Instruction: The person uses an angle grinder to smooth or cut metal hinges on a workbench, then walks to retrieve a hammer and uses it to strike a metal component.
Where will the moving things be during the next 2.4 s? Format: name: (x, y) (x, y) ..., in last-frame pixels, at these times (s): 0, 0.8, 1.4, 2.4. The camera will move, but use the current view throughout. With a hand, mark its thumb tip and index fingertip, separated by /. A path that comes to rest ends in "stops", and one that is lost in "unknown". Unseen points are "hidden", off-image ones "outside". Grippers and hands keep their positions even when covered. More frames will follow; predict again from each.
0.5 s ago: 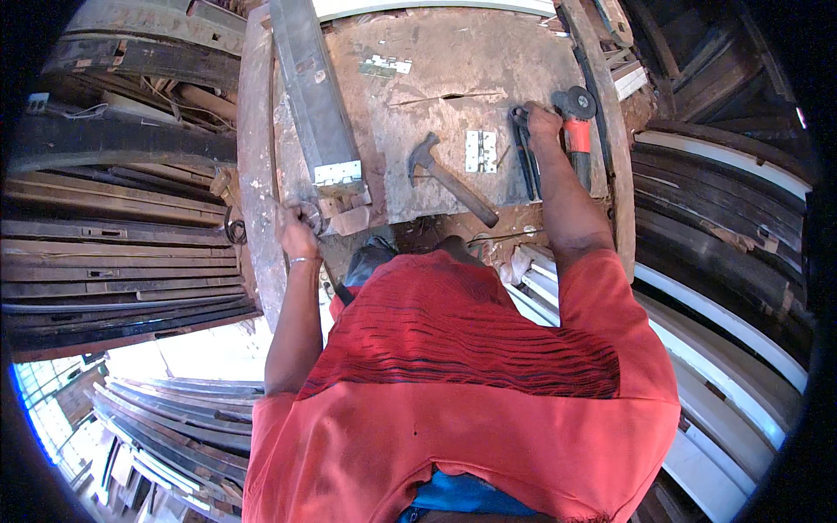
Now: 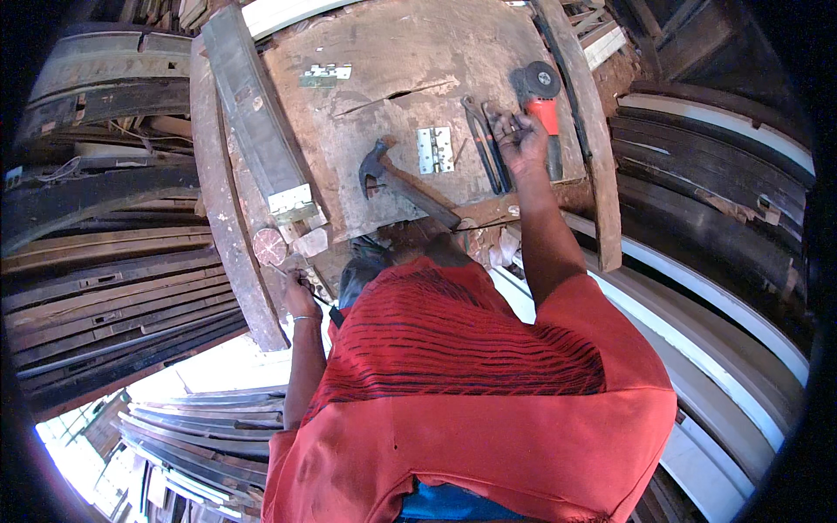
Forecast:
black-handled pliers: (487, 146) (463, 158) stops
right hand: (522, 116)/(517, 118) (490, 97)/(468, 103) (485, 92)/(477, 87) (467, 103)/(441, 104)

